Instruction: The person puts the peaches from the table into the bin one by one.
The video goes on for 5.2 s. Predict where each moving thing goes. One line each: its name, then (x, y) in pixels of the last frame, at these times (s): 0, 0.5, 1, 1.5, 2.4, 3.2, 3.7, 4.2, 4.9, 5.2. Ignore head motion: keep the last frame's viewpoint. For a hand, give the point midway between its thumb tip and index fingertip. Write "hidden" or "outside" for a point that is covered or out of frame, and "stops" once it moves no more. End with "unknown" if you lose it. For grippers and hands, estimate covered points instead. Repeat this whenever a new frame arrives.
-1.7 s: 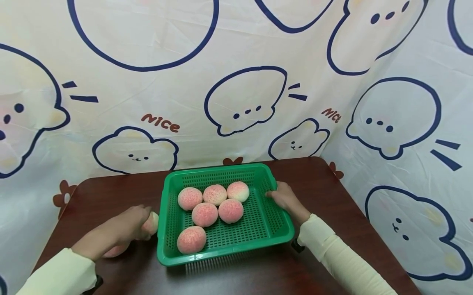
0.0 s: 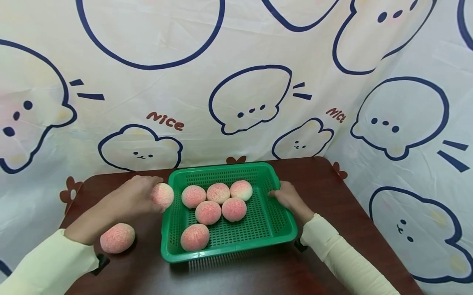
pink and cream peach: (164, 199) (181, 196) (199, 201) (217, 212) (226, 226) (226, 231) stops

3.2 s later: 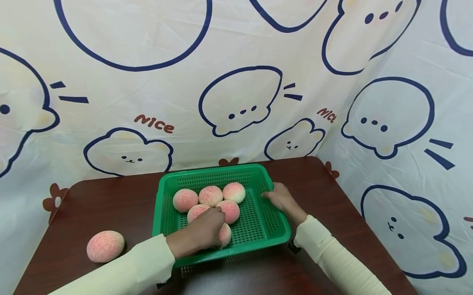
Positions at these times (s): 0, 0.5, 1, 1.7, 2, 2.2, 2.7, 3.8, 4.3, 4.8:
left hand: (215, 236) (216, 233) (216, 238) (215, 236) (216, 235) (215, 238) (212, 226) unknown

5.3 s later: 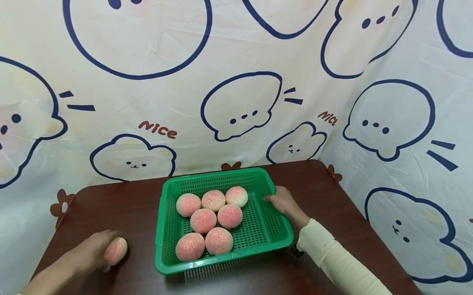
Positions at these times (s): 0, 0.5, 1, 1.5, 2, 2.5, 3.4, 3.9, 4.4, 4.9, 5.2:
pink and cream peach: (112, 250) (113, 235) (122, 216) (153, 198) (192, 191) (214, 193) (242, 206) (246, 219) (248, 226) (246, 231) (247, 233)
left hand: (114, 250) (112, 235) (121, 216) (157, 195) (191, 192) (213, 193) (241, 209) (245, 223) (247, 231) (244, 237) (244, 239)

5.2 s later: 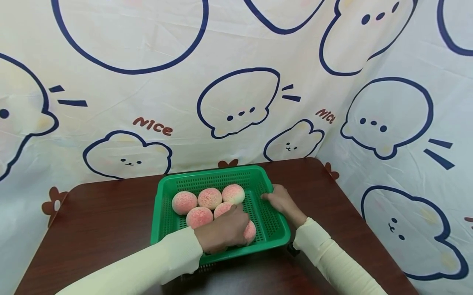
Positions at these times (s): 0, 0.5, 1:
left hand: (241, 238) (244, 237) (246, 229)

